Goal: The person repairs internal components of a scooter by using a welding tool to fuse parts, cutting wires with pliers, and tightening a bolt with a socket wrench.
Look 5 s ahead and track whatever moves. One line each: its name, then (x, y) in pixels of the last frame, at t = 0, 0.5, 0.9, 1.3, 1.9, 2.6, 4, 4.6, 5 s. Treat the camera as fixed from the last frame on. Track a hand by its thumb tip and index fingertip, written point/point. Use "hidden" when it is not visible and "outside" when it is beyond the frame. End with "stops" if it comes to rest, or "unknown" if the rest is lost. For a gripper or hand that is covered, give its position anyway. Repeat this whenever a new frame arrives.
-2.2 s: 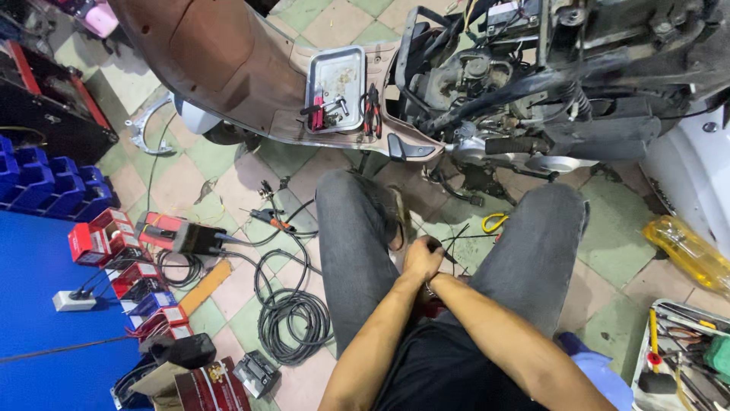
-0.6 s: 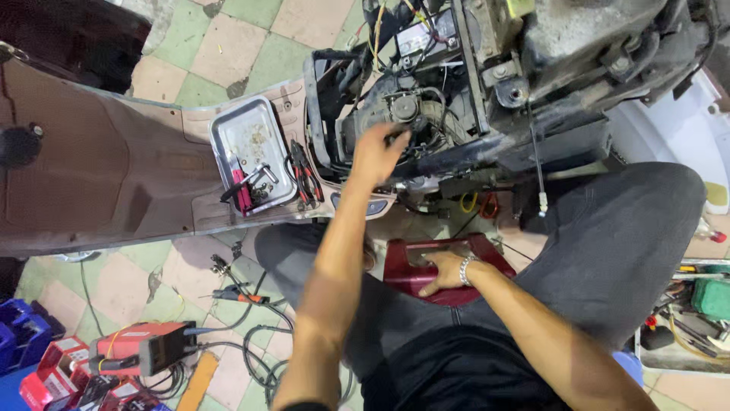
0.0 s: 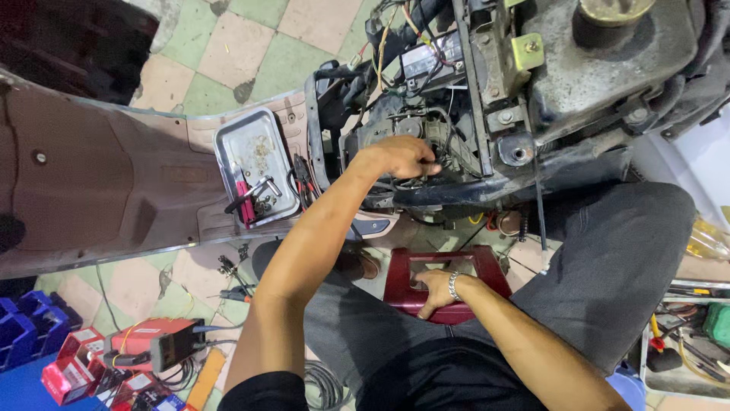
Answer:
red plastic stool: (445, 285) (446, 283) (445, 282) (445, 286) (465, 355) (483, 369) (469, 321) (504, 373) (498, 348)
left hand: (439, 172)/(430, 166) (432, 163)/(421, 159) (362, 144)/(348, 162) (350, 206)/(346, 227) (416, 282)/(410, 291) (388, 276)/(382, 276) (272, 203)/(269, 203) (369, 254)/(364, 256) (399, 249)/(394, 250)
right hand: (424, 321)/(419, 277) (429, 321)/(419, 279) (429, 319)/(419, 282) (407, 317)/(421, 281) (419, 396)/(435, 352) (409, 332)/(421, 317) (419, 318)/(429, 312) (425, 288)/(424, 284) (423, 239)/(419, 229)

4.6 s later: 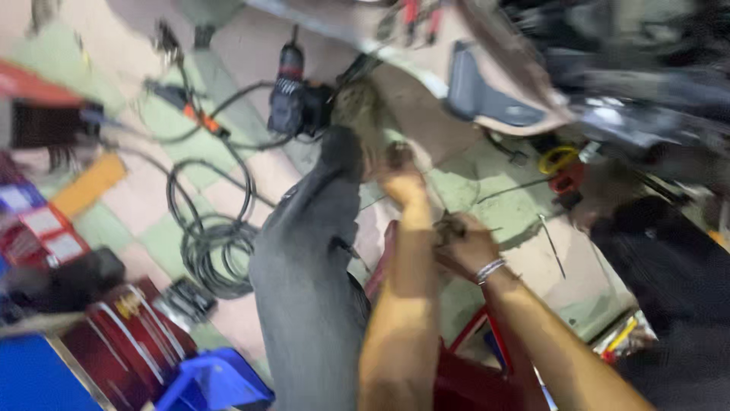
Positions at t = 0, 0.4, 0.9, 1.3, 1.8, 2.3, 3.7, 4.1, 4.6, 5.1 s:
red plastic stool: (451, 337) (458, 313) (458, 313) (458, 313) (458, 313) (456, 285) (513, 288) (534, 279) stops
round silver valve with hoses: outside outside outside outside outside outside outside outside outside (724, 178)
left hand: (406, 147)/(396, 145) (438, 164)/(431, 160) (437, 162)/(431, 160) (443, 167)/(436, 163) (459, 163)/(448, 151) (348, 43)/(331, 28) (630, 196)/(608, 177) (655, 168)/(640, 147) (724, 219)/(700, 182) (668, 165)/(668, 151)
right hand: (445, 230)/(445, 223) (475, 174)/(478, 160) (475, 109)/(486, 90) (469, 76)/(486, 68) (466, 129)/(478, 119) (450, 233)/(456, 220) (555, 267)/(552, 261) outside outside outside

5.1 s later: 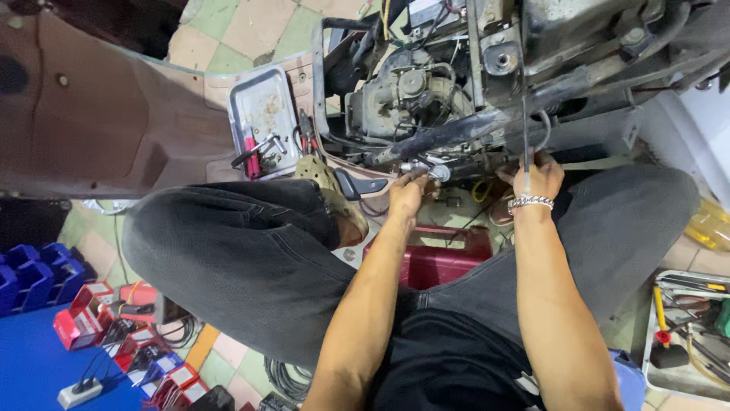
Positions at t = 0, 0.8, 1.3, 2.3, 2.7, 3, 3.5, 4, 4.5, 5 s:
round silver valve with hoses: (438, 172) (427, 167) (435, 143) (432, 137) (432, 143) (430, 141) (418, 133) (410, 135) (415, 118) (411, 124)
left hand: (425, 179)/(426, 174) (434, 174)/(437, 176) (343, 188)/(336, 180) (369, 132)/(385, 113) (391, 130)/(404, 119) (377, 118)/(385, 108) (373, 130)/(381, 123) stops
right hand: (525, 150)/(521, 151) (461, 148)/(460, 145) (449, 134)/(452, 139) (446, 129)/(441, 136) (446, 134)/(441, 138) (443, 131)/(439, 138) (431, 123)/(428, 132) (422, 126)/(419, 134) (425, 125)/(425, 125) (425, 122)/(418, 126)

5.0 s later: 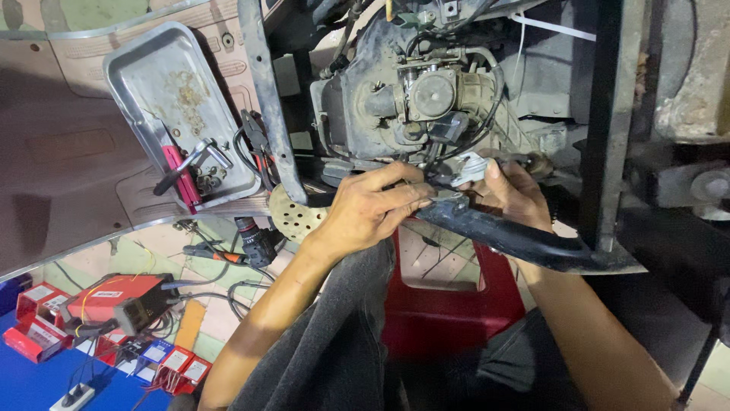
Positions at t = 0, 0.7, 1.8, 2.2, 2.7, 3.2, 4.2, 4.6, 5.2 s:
ratchet socket wrench with black handle: (188, 164) (188, 164) (188, 164) (188, 164) (188, 164) (188, 164) (188, 164) (188, 164) (163, 123)
round silver valve with hoses: (471, 169) (476, 179) (481, 183) (477, 178) (476, 177) (482, 184) (477, 186) (480, 179) (479, 173)
left hand: (420, 207)/(429, 194) (416, 205)/(429, 193) (419, 205)/(430, 189) (234, 158)/(225, 149) (208, 145)/(198, 135) (458, 183)/(463, 168) (461, 195)/(463, 180) (265, 148)/(259, 133) (167, 132)/(161, 107)
right hand: (493, 165)/(476, 160) (504, 179)/(479, 179) (499, 183)/(490, 182) (498, 174)/(487, 177) (499, 170)/(491, 179) (505, 179)/(491, 176) (499, 184)/(481, 182) (499, 181)/(481, 183) (503, 169)/(484, 171)

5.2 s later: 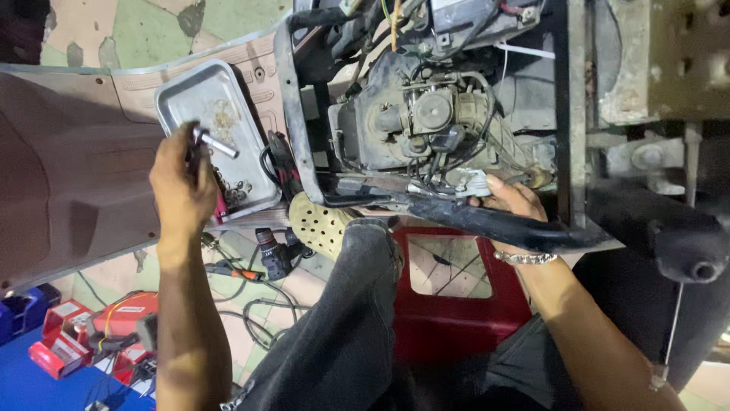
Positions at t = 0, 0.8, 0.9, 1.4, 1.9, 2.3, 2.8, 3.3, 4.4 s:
ratchet socket wrench with black handle: (198, 143) (452, 161) (455, 173) (447, 164) (439, 154) (422, 161) (441, 150) (450, 153) (458, 178)
left hand: (201, 150)/(198, 129) (465, 160)/(437, 152) (467, 159)/(442, 147) (460, 154)/(453, 159) (434, 159)/(443, 144) (424, 147)/(438, 151) (435, 157)/(426, 154) (435, 158)/(438, 144) (464, 149)/(455, 149)
right hand: (496, 179)/(480, 182) (481, 190)/(470, 184) (481, 190)/(468, 185) (489, 191)/(475, 179) (479, 189)/(465, 180) (483, 191)/(468, 185) (483, 190)/(469, 181) (484, 188)/(470, 182) (480, 182)/(471, 189)

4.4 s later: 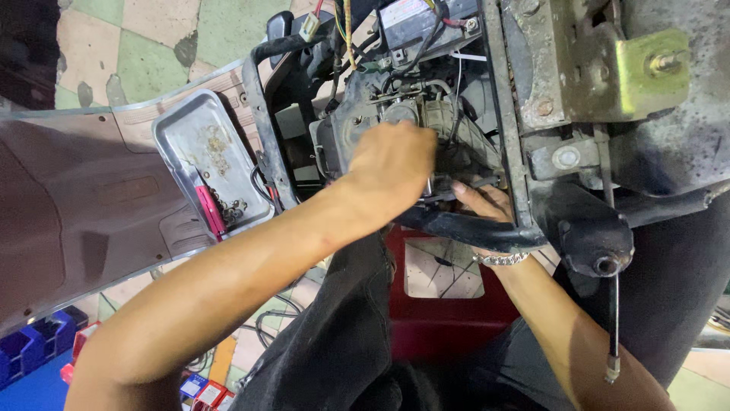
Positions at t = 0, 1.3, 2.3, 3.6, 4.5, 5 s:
ratchet socket wrench with black handle: (428, 183) (416, 154) (390, 164) (412, 136) (420, 140) (419, 143)
left hand: (431, 153)/(425, 153) (411, 169)/(427, 143) (429, 168)/(420, 149) (411, 133)/(420, 118) (414, 139)/(409, 130) (414, 139)/(409, 128)
right hand: (456, 183)/(449, 191) (453, 184)/(443, 179) (454, 184)/(443, 180) (408, 142)/(417, 131) (411, 151)/(433, 134) (407, 152)/(423, 133)

